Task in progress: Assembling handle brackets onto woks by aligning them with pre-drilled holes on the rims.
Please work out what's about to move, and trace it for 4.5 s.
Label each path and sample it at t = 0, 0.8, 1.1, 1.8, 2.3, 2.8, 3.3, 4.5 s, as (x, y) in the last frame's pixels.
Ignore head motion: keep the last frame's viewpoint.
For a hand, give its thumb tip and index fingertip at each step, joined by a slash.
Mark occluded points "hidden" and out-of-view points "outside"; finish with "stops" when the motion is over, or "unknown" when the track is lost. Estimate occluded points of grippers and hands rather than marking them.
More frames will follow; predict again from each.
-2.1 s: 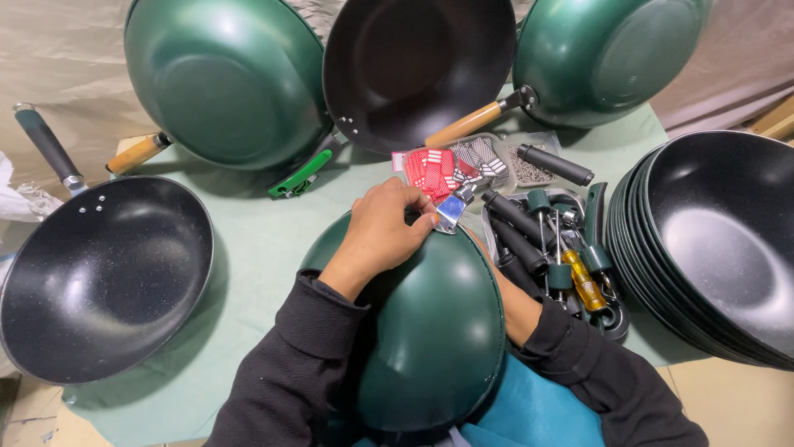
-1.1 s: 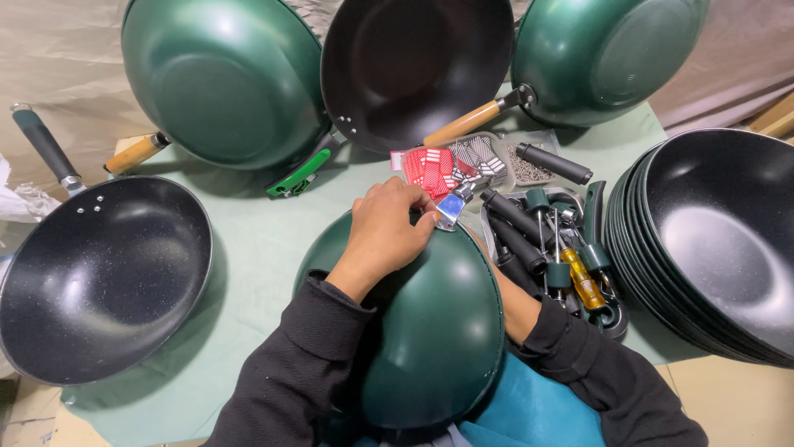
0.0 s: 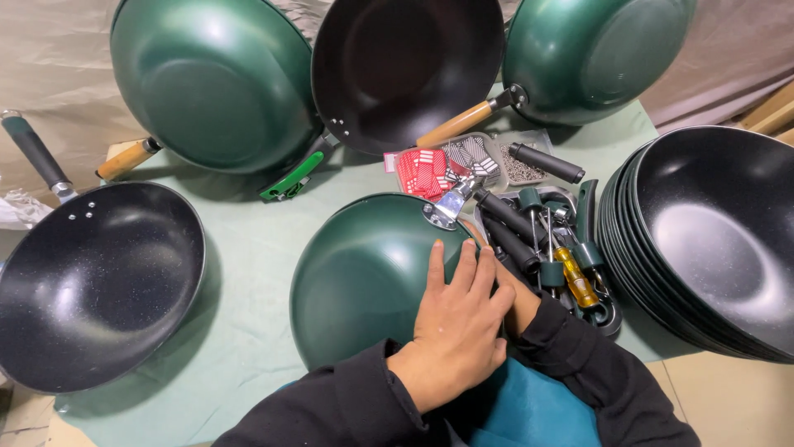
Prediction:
green wok with speckled black interior: (391, 292) (364, 263) (359, 267) (342, 282) stops
chrome handle bracket: (452, 204) (455, 214) (455, 223) (441, 242) stops
left hand: (499, 340)/(502, 288) (453, 323)/(460, 297) (447, 256)/(446, 255) (419, 250)/(412, 245) (420, 248)/(413, 241) (421, 248)/(412, 243) (421, 249)/(414, 242) (413, 244)/(412, 244)
right hand: (462, 261)/(448, 229) (448, 233)/(439, 224) (447, 246)/(448, 248) (431, 263)/(421, 260) (432, 265)/(422, 265) stops

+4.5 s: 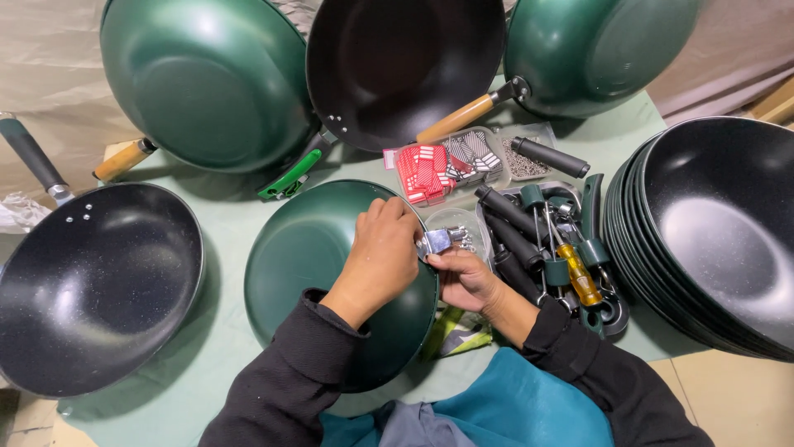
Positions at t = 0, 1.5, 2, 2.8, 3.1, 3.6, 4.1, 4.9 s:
green wok with speckled black interior: (341, 284) (341, 284) (336, 281) (338, 282) (337, 281) (304, 247) (299, 250) (309, 268)
chrome handle bracket: (440, 240) (438, 241) (431, 239) (434, 239) (433, 239) (364, 234) (212, 323) (220, 377)
left hand: (412, 243)/(410, 244) (417, 248)/(412, 243) (412, 246)/(407, 238) (416, 243)/(409, 237) (406, 243)/(407, 244) (342, 253)/(339, 254) (239, 316)/(231, 314) (256, 363)/(243, 366)
right hand: (431, 263)/(426, 266) (428, 261)/(428, 267) (422, 258)/(413, 258) (423, 259)/(416, 262) (423, 259)/(418, 265) (366, 257)/(364, 227) (253, 323)/(266, 318) (270, 365)/(267, 361)

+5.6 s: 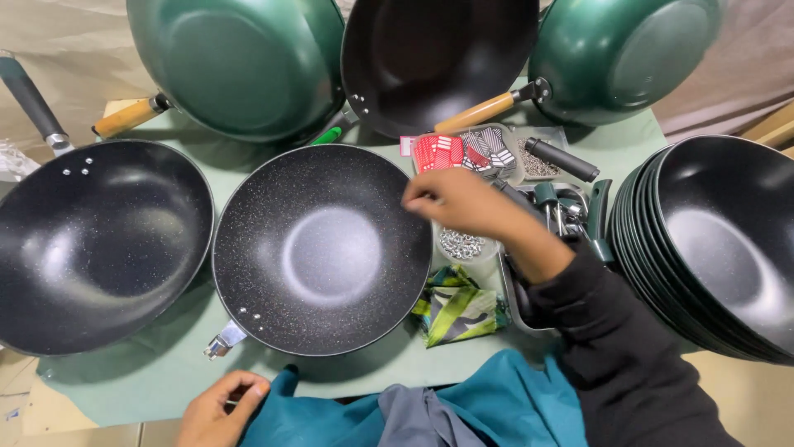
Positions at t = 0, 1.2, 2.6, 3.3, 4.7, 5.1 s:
chrome handle bracket: (225, 340) (225, 340) (225, 340) (225, 340) (215, 312) (214, 311)
left hand: (264, 385)/(267, 393) (448, 231)/(444, 238) (458, 214)/(458, 218) (132, 353)/(136, 347) (251, 311)/(243, 309) (250, 314)/(242, 318)
right hand: (411, 205)/(408, 208) (451, 230)/(455, 227) (484, 165)/(482, 158) (305, 293)/(298, 293) (251, 308)/(247, 306) (248, 310)/(246, 307)

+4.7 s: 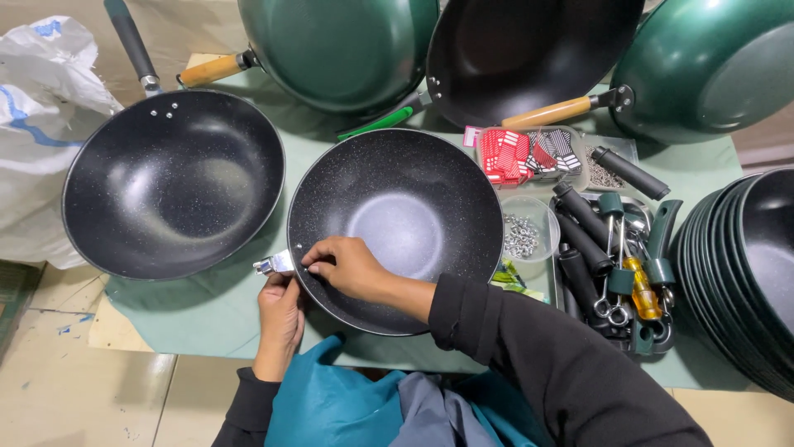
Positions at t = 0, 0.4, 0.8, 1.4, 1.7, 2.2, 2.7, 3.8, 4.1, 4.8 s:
right hand: (309, 265)/(305, 263) (307, 266)/(305, 264) (309, 268)/(309, 265) (310, 267)/(308, 264) (309, 266)/(307, 265) (310, 266)/(308, 263) (314, 271)/(309, 267) (308, 268)/(311, 268) (307, 267)/(310, 268) (324, 308)/(301, 272)

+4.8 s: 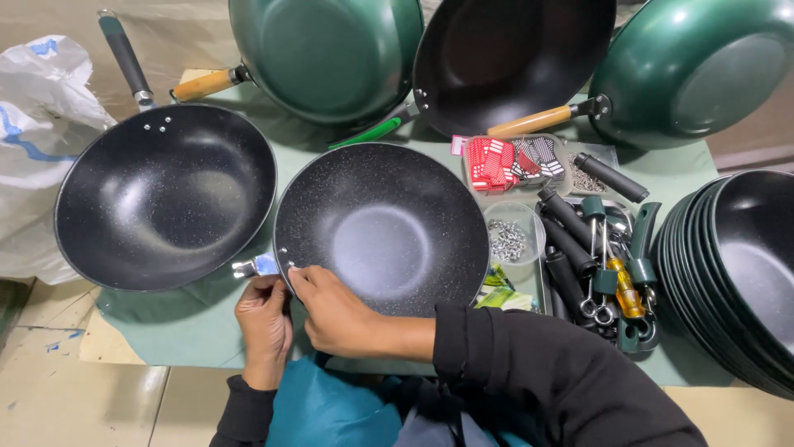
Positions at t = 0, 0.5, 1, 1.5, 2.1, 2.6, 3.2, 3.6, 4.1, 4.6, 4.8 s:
green wok with speckled black interior: (381, 242) (356, 226) (436, 227) (437, 244) (413, 257) (432, 248) (446, 214) stops
chrome handle bracket: (257, 266) (267, 175) (494, 133) (532, 171) (504, 194) (525, 183) (549, 180) stops
left hand: (285, 277)/(278, 285) (297, 217)/(290, 218) (487, 167)/(486, 157) (515, 191)/(510, 185) (488, 210)/(484, 209) (506, 197)/(503, 198) (524, 206)/(529, 200) (522, 205)/(526, 204) (524, 210)/(530, 201) (531, 215)/(531, 207) (525, 211)/(531, 198)
right hand: (316, 315)/(292, 281) (331, 270)/(303, 224) (505, 226)/(477, 186) (519, 220)/(502, 200) (496, 236)/(481, 218) (512, 224)/(496, 211) (526, 226)/(517, 215) (525, 228)/(517, 214) (525, 228)/(515, 215) stops

